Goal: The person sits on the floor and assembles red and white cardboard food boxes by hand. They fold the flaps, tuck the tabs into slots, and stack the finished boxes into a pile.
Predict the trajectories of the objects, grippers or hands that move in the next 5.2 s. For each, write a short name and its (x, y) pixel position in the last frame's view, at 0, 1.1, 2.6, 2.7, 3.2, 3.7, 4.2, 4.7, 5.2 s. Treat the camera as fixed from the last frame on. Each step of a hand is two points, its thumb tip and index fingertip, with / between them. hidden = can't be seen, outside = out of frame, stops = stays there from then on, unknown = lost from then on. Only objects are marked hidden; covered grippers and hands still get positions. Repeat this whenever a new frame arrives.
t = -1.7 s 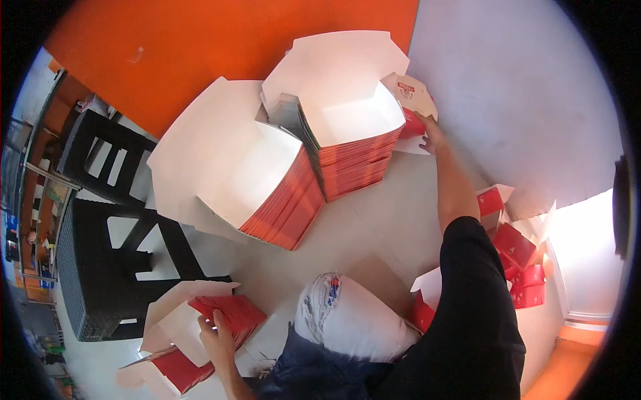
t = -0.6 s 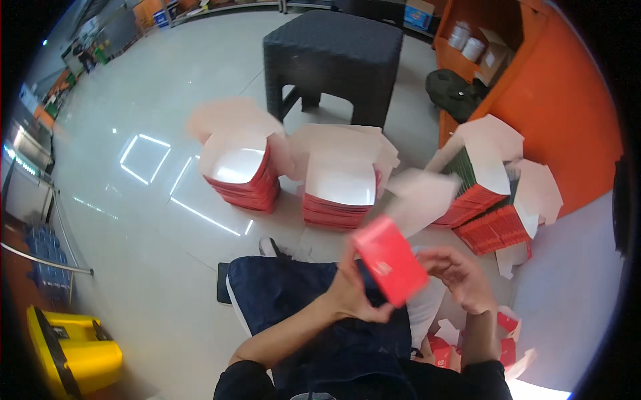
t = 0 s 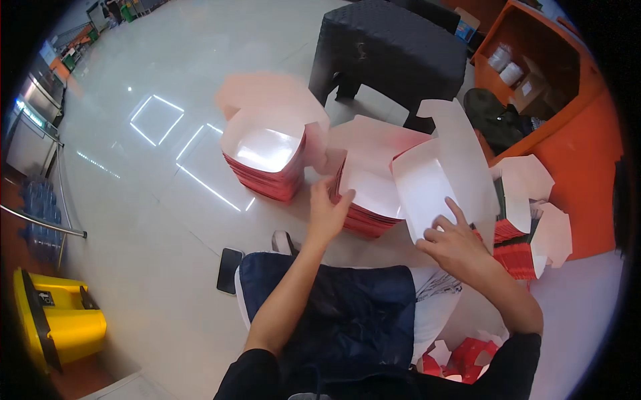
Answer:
red and white cardboard food box: (436, 185) (380, 201) (347, 192) (345, 194) (341, 189) (340, 189) stops
left hand: (346, 192)/(330, 177) (339, 223)/(332, 181) (337, 235)/(334, 226) (336, 237)/(333, 228) (341, 237)/(337, 227) (364, 224)/(356, 213) (373, 211)/(363, 207) (370, 210)/(361, 205) (368, 214)/(357, 209)
right hand: (435, 252)/(426, 250) (389, 247)/(383, 244) (353, 247)/(352, 238) (352, 248)/(351, 241) (348, 251)/(349, 242) (359, 242)/(362, 229) (357, 242)/(360, 228) (358, 241)/(365, 223) (367, 240)/(370, 225)

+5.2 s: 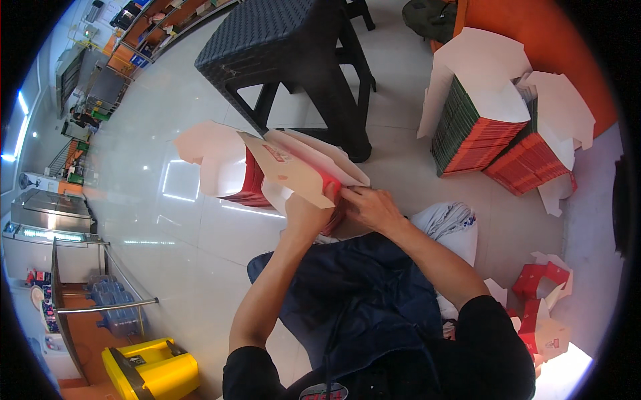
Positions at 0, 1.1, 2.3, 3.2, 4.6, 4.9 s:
red and white cardboard food box: (297, 180) (298, 183) (298, 171) (325, 152) hidden hidden
red and white cardboard food box: (541, 279) (541, 279) (561, 276) (534, 244) (283, 160) (287, 153)
left hand: (333, 184)/(323, 185) (335, 193)/(326, 197) (292, 199)/(296, 197) (308, 201)/(296, 191) (284, 178)/(289, 176) (301, 176)/(267, 163)
right hand: (349, 208)/(345, 193) (351, 204)/(340, 192) (536, 269)/(548, 269) (564, 281)/(566, 262) (324, 170)/(314, 166) (296, 165)/(289, 161)

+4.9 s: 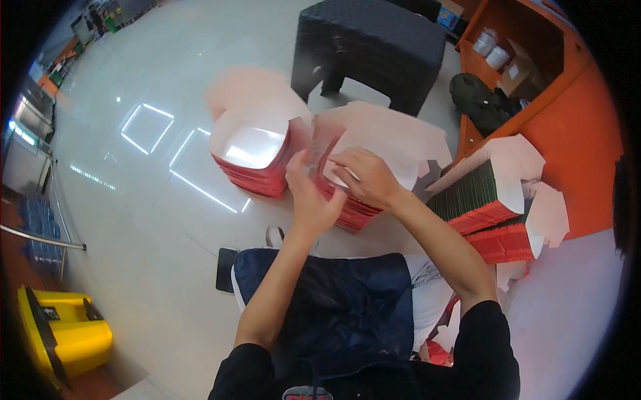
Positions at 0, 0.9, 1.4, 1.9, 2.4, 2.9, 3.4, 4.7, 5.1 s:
red and white cardboard food box: (373, 160) (389, 164) (386, 164) (378, 174) (376, 168) (370, 168) (361, 164) (358, 166) (348, 160)
left hand: (339, 184)/(314, 155) (359, 205)/(358, 197) (358, 206)/(357, 196) (356, 206)/(349, 203) (362, 186)/(350, 185) (356, 182)/(344, 185) (362, 175)/(351, 175) (355, 196)/(346, 188) (326, 168)/(317, 154)
right hand: (346, 172)/(339, 164) (368, 212)/(369, 203) (368, 211)/(374, 205) (362, 215)/(367, 209) (376, 199)/(378, 185) (373, 200)/(370, 190) (369, 194)/(362, 189) (367, 193)/(365, 186) (415, 213)/(416, 205)

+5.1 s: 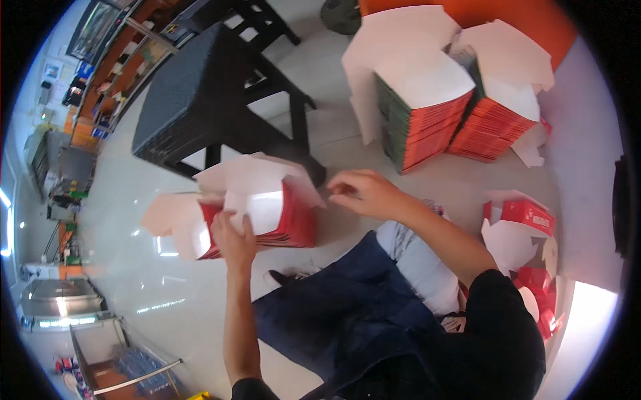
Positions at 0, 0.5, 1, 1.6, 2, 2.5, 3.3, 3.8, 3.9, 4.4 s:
red and white cardboard food box: (255, 202) (253, 205) (266, 199) (243, 214) (243, 214) (243, 214) hidden hidden hidden hidden
red and white cardboard food box: (521, 220) (517, 220) (546, 178) (336, 278) (222, 274) (227, 234) (238, 220) stops
left hand: (251, 217)/(238, 213) (244, 232)/(260, 221) (266, 224)/(275, 218) (355, 314)/(293, 264) (274, 292)/(252, 258) (253, 237)/(239, 217) (276, 233)/(247, 223) (270, 242)/(260, 239) (271, 243)/(260, 240) (275, 240)/(269, 240)
right hand: (340, 197)/(338, 188) (526, 223)/(535, 205) (561, 185)/(567, 165) (357, 281)/(356, 274) (339, 284)/(333, 225) (308, 237)/(303, 177) (298, 226)/(274, 173) (291, 230)/(283, 208) (290, 233)/(285, 225) (293, 234)/(287, 232)

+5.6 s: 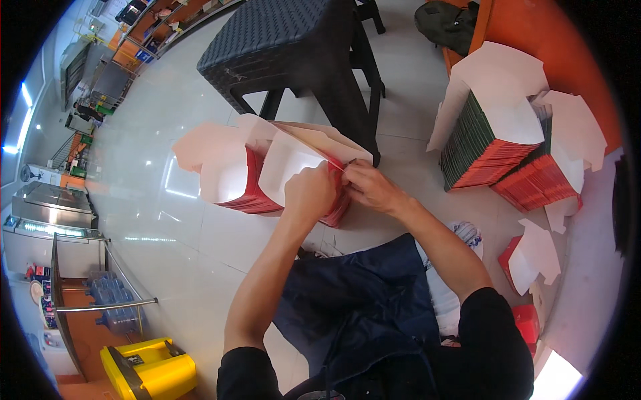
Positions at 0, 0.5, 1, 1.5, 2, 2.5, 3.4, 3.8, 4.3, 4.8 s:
red and white cardboard food box: (298, 168) (301, 169) (309, 168) (326, 166) (336, 155) (336, 151) (308, 154) stops
red and white cardboard food box: (525, 259) (525, 259) (525, 259) (525, 259) (525, 259) (523, 259) (445, 269) (271, 254) (289, 185) (336, 252)
left hand: (334, 174)/(323, 177) (336, 178)/(330, 181) (333, 202)/(323, 202) (338, 197)/(327, 198) (332, 182)/(322, 193) (338, 175)/(325, 185) (399, 326)/(360, 220) (285, 258)/(280, 203) (270, 197)/(264, 192) (343, 284)/(319, 273)
right hand: (349, 191)/(349, 183) (353, 186)/(350, 181) (349, 188)/(347, 184) (359, 204)/(355, 194) (502, 268)/(512, 258) (497, 278)/(497, 277) (441, 312)/(442, 295) (377, 294)/(381, 278) (359, 214)/(353, 206) (384, 315)/(394, 290)

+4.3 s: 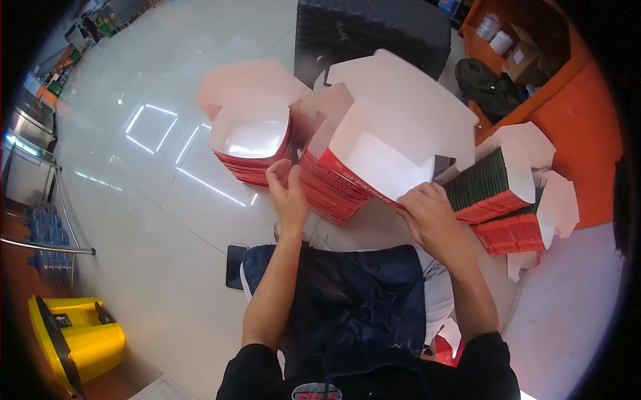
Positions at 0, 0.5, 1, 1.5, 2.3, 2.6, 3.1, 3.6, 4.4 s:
red and white cardboard food box: (386, 160) (362, 240) (376, 252) (384, 255) (392, 313) (410, 304) (442, 279) (463, 276) (452, 291)
red and white cardboard food box: (454, 342) (454, 342) (438, 351) (492, 288) (468, 320) (466, 309) (478, 279) (476, 268) (468, 280)
left hand: (294, 167)/(285, 161) (345, 279)/(328, 263) (350, 287)/(335, 277) (366, 300)/(357, 267) (380, 329)/(387, 302) (392, 324)/(402, 294) (410, 301)/(417, 277) (424, 308)/(431, 285) (419, 312)/(424, 297)
right hand: (403, 211)/(401, 202) (406, 311)/(423, 286) (427, 375)/(433, 365) (473, 328)/(483, 313) (449, 351)/(445, 336) (449, 337)/(445, 322) (454, 330)/(453, 307) (456, 318)/(460, 295) (449, 323)/(453, 306)

